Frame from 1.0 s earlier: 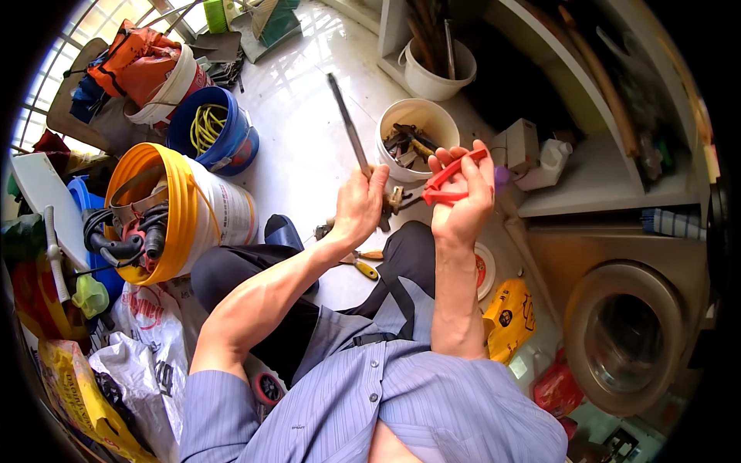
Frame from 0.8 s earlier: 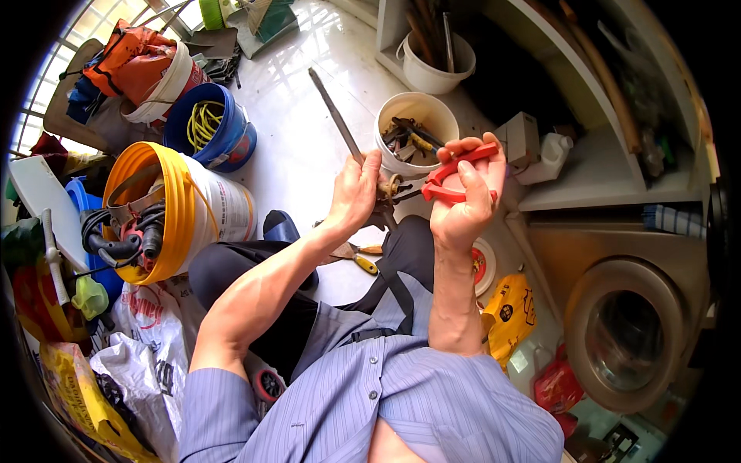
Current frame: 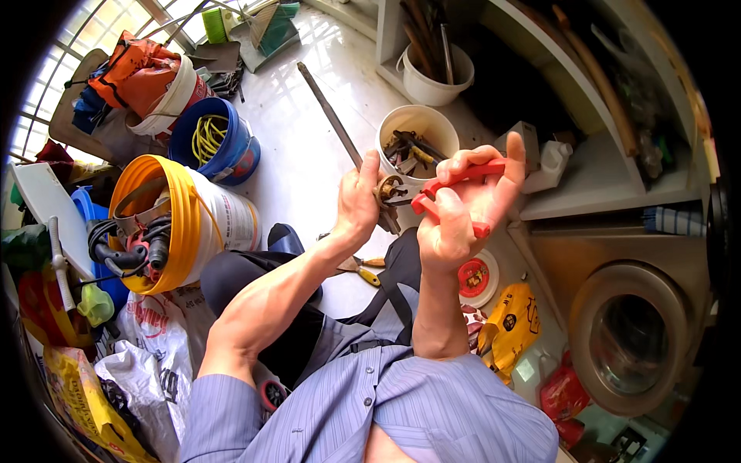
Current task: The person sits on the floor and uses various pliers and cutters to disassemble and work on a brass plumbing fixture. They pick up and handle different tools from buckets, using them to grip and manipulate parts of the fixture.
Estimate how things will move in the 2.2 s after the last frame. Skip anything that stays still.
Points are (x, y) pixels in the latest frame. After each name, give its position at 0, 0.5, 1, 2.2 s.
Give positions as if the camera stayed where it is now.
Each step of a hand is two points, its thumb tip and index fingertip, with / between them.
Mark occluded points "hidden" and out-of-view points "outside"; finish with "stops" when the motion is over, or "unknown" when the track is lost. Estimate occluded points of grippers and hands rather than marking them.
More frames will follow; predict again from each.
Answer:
red-handled pliers: (431, 197) (438, 176) (453, 165) (425, 178)
brass plumbing fixture with long metal pipe: (360, 163) (353, 143) (344, 127) (343, 137)
left hand: (370, 150)/(391, 189) (360, 129)/(393, 159) (352, 112)/(379, 143) (344, 123)/(376, 153)
right hand: (453, 190)/(513, 133) (464, 179)/(509, 127) (503, 171)/(539, 120) (429, 187)/(490, 142)

